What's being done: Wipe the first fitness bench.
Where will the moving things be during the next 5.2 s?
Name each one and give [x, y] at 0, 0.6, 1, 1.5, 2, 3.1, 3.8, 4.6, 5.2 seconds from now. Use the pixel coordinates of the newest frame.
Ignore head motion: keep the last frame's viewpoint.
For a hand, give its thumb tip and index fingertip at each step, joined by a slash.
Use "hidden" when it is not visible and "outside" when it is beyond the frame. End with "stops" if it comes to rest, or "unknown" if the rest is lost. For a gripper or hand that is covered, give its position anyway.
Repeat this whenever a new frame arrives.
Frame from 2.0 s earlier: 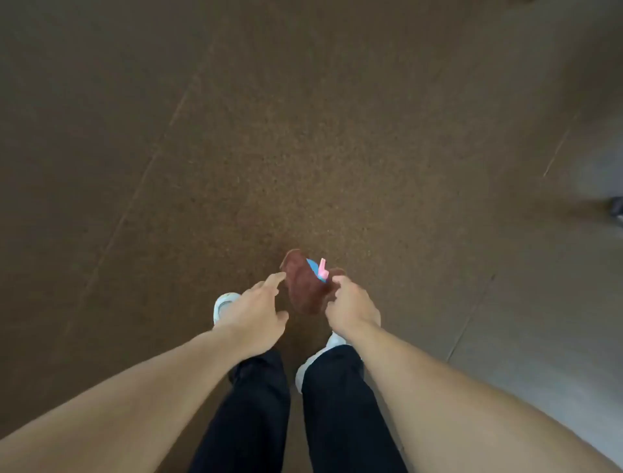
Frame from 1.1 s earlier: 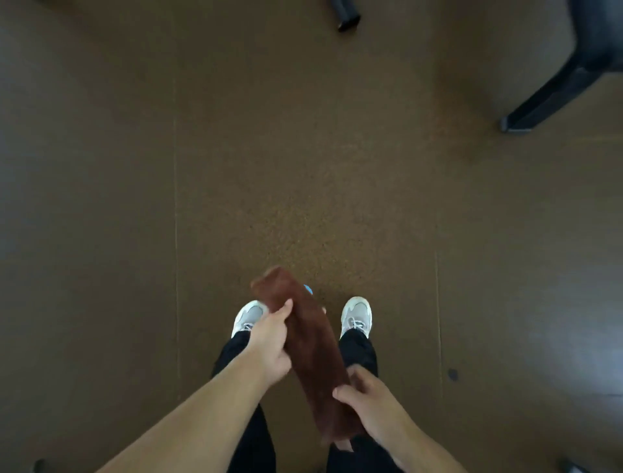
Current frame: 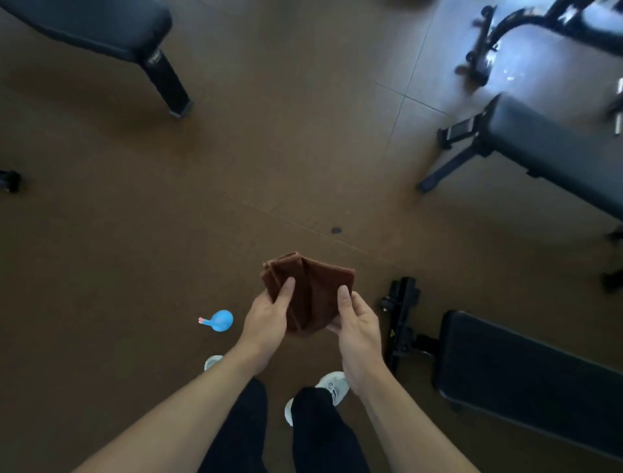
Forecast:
brown towel: [310, 293] [479, 333] [491, 361] [608, 384] [517, 376] [499, 328] [516, 355] [502, 397] [519, 355]
left hand: [295, 274]/[303, 284] [457, 320]/[452, 330] [471, 329]/[466, 350] [570, 361]/[570, 366] [480, 362]/[468, 343] [450, 343]/[449, 330] [441, 376]/[441, 367] [452, 390]/[449, 371] [487, 377]/[467, 353]
right hand: [342, 288]/[323, 290] [463, 329]/[453, 321] [502, 358]/[474, 357] [577, 384]/[572, 374] [513, 388]/[527, 373] [470, 318]/[472, 305] [479, 347]/[488, 321] [476, 413]/[477, 383] [485, 341]/[485, 317]

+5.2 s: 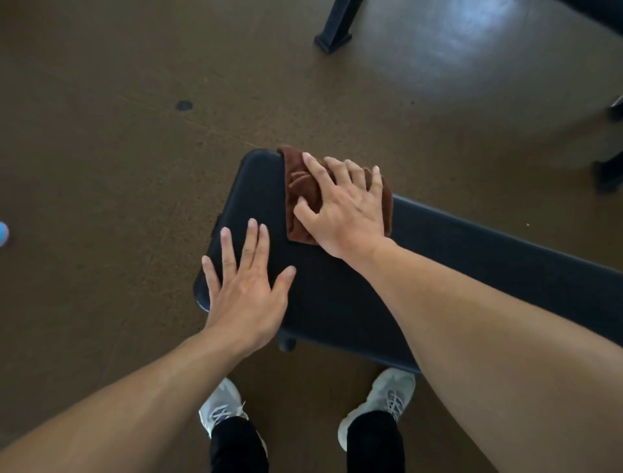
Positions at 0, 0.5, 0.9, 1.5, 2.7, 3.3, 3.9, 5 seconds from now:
brown towel: [334, 198] [521, 277] [372, 209] [389, 305] [357, 313] [574, 278] outside [502, 362]
left hand: [290, 262]/[257, 219] [357, 254]/[269, 223] [324, 241]/[268, 222] [289, 287]/[271, 247] [274, 349]/[255, 299] [514, 324]/[432, 244] [516, 337]/[438, 246] [396, 375]/[363, 337]
right hand: [299, 196]/[309, 154] [480, 277]/[495, 242] [355, 233]/[343, 188] [354, 348]/[351, 288] [342, 363]/[327, 315] [546, 250]/[538, 238] outside [492, 412]/[479, 364]

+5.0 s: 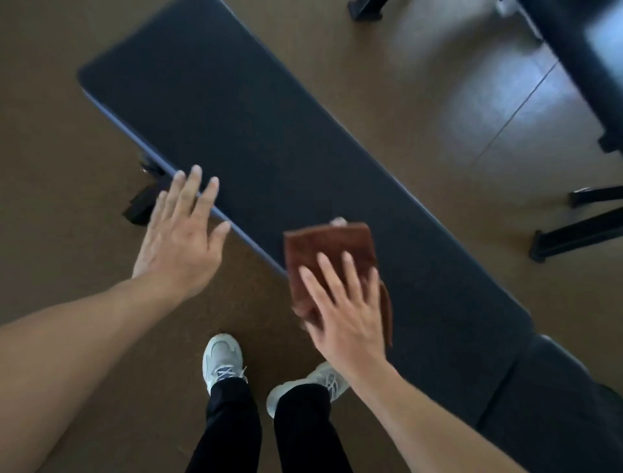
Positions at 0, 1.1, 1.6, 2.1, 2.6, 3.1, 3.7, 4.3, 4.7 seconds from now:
brown towel: [337, 278] [491, 307] [571, 363] [548, 404] [614, 461] [535, 471] [544, 385] [484, 434] outside
left hand: [225, 221]/[213, 177] [459, 320]/[462, 285] [532, 357]/[521, 294] [537, 365]/[530, 303] [531, 364]/[529, 300] [525, 361]/[515, 297] stops
right hand: [310, 321]/[314, 267] [468, 309]/[484, 275] [571, 360]/[570, 341] [520, 404]/[543, 370] outside outside [522, 378]/[538, 352] [470, 462]/[464, 424] outside

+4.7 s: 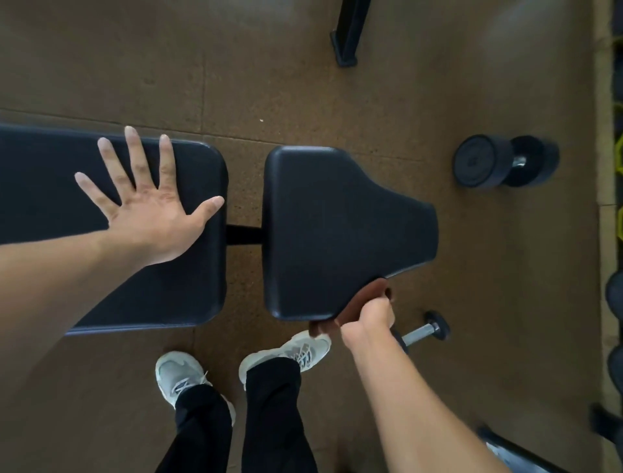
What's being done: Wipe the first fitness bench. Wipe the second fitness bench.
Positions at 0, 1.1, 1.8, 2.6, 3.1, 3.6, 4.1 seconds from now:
brown towel: [358, 305] [358, 176] [287, 282] [422, 154] outside outside outside
left hand: [222, 199]/[165, 140] [228, 196]/[163, 133] [232, 194]/[158, 134] [407, 131]/[359, 129] outside outside outside
right hand: [377, 293]/[363, 289] [349, 149]/[348, 155] [293, 322]/[275, 326] [402, 130]/[393, 138] outside outside outside

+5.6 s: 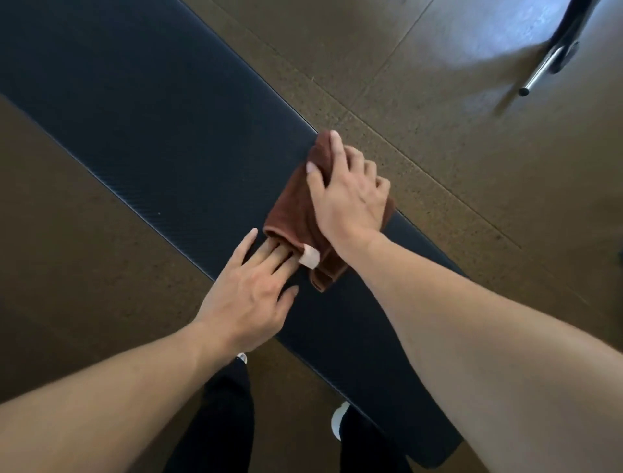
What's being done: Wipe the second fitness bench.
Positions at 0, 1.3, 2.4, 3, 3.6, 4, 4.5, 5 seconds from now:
brown towel: [323, 213] [450, 398] [236, 214] [264, 188] [187, 65] [341, 218] [220, 96] [206, 194]
left hand: [295, 285]/[301, 247] [387, 366]/[399, 312] [146, 228]/[152, 185] [95, 122]/[97, 45] [123, 151]/[124, 36] [123, 149]/[123, 31] [126, 149]/[129, 32] [33, 167]/[57, 105]
right hand: [314, 163]/[336, 133] [429, 395]/[459, 367] [176, 245]/[205, 201] [269, 148]/[309, 136] outside [373, 161]/[361, 190] [203, 31]/[217, 23] [157, 230]/[185, 191]

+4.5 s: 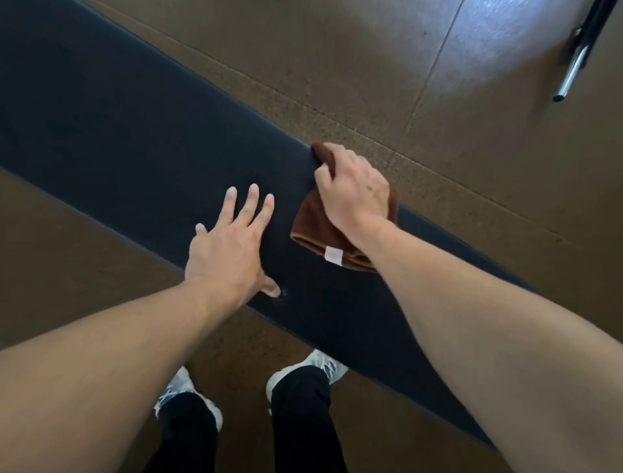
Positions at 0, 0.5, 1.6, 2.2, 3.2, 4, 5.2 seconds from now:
brown towel: [343, 213] [364, 314] [263, 205] [206, 134] [1, 79] outside [164, 85]
left hand: [285, 290]/[270, 187] [211, 325]/[227, 270] [101, 148]/[83, 84] [60, 130]/[84, 102] outside outside outside
right hand: [326, 165]/[326, 147] [323, 353]/[334, 309] [250, 162]/[283, 138] [205, 60]/[224, 89] outside outside [152, 52]/[178, 32]

